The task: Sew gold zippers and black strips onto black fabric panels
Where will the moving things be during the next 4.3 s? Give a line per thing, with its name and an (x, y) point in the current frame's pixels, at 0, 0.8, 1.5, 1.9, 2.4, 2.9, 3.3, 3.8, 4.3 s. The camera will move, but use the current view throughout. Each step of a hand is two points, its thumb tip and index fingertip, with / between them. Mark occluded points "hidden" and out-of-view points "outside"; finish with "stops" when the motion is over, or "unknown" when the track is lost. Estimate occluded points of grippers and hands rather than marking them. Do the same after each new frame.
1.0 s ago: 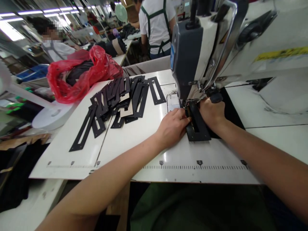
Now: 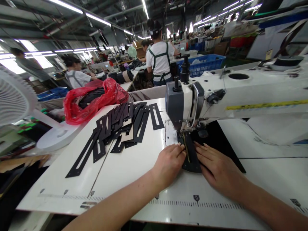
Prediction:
black fabric panel with gold zipper and strip: (205, 146) (205, 145) (203, 140) (204, 137) (200, 135) (199, 135) stops
left hand: (185, 156)/(188, 153) (185, 156)/(187, 154) (185, 149)/(187, 147) (181, 147)/(185, 144) (180, 144)/(182, 143) (179, 143)/(183, 142) (178, 143)/(182, 142) (180, 144)/(183, 142) (180, 141)/(182, 142)
right hand: (201, 161)/(190, 153) (200, 170)/(189, 162) (195, 158)/(187, 150) (194, 152)/(185, 144) (193, 145)/(186, 141) (193, 143)/(187, 140) (194, 142)/(190, 139) (197, 139)/(190, 136) (196, 138)/(189, 135)

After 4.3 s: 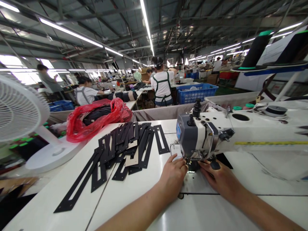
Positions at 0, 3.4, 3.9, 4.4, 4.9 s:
black fabric panel with gold zipper and strip: (205, 162) (229, 188) (233, 190) (227, 197) (224, 190)
left hand: (187, 169)/(189, 170) outside/(234, 222) outside/(254, 208) (188, 173)/(190, 170) (187, 171)/(188, 172)

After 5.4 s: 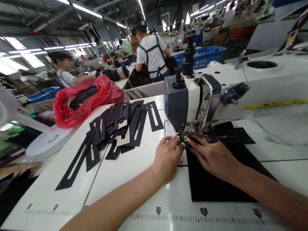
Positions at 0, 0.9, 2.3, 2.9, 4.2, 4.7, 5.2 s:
black fabric panel with gold zipper and strip: (221, 160) (221, 160) (213, 160) (206, 181) hidden (236, 163) (216, 172)
left hand: (182, 148)/(184, 146) (184, 145)/(185, 145) (183, 157)/(186, 150) (191, 176)/(197, 167) (199, 180)/(196, 180) (194, 152)/(193, 148) (185, 159)/(190, 156)
right hand: (193, 148)/(187, 141) (195, 144)/(188, 140) (213, 174)/(214, 152) (253, 211)/(225, 193) unknown

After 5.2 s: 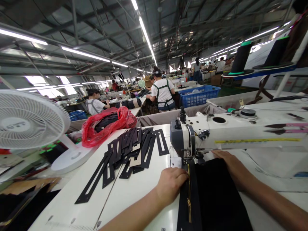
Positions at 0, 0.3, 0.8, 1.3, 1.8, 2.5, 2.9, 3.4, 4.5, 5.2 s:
black fabric panel with gold zipper and strip: (212, 196) (207, 199) (209, 204) (215, 207) (214, 207) (214, 205) (214, 202) (213, 194) (210, 189) (212, 191)
left hand: (185, 181)/(190, 179) (177, 183)/(179, 184) (184, 181)/(187, 179) (184, 180)/(186, 181) (182, 178)/(185, 171) (186, 180)/(188, 176) (186, 177)/(188, 174) (187, 202)/(192, 181) (184, 183)/(190, 176) (187, 187)/(191, 182)
right hand: (212, 157)/(210, 155) (213, 163)/(211, 162) (213, 168)/(219, 172) (214, 164)/(222, 170) (199, 173)/(197, 166) (197, 180)/(191, 167) (197, 177)/(191, 167) (203, 184)/(195, 173) (194, 188)/(191, 182) (197, 196)/(191, 178)

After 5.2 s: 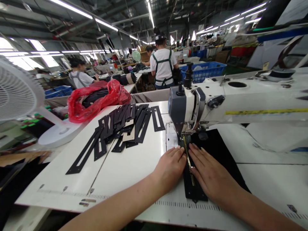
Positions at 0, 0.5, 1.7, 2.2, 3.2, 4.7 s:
black fabric panel with gold zipper and strip: (209, 164) (207, 158) (201, 145) (201, 144) (198, 137) (200, 139)
left hand: (184, 160)/(187, 156) (185, 153)/(186, 152) (178, 154)/(184, 148) (179, 153)/(186, 147) (184, 147)/(178, 143) (181, 147)/(184, 146)
right hand: (193, 168)/(188, 152) (193, 159)/(188, 146) (189, 141)/(186, 139) (190, 140)/(186, 139) (191, 139)/(192, 146) (197, 148)/(186, 144)

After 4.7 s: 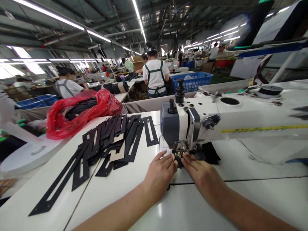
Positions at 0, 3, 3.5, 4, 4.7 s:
black fabric panel with gold zipper and strip: (196, 154) (220, 175) (214, 177) (214, 182) (211, 178)
left hand: (176, 166)/(180, 164) (173, 183)/(182, 187) (214, 205)/(215, 182) (176, 168)/(177, 162) (177, 165)/(178, 163)

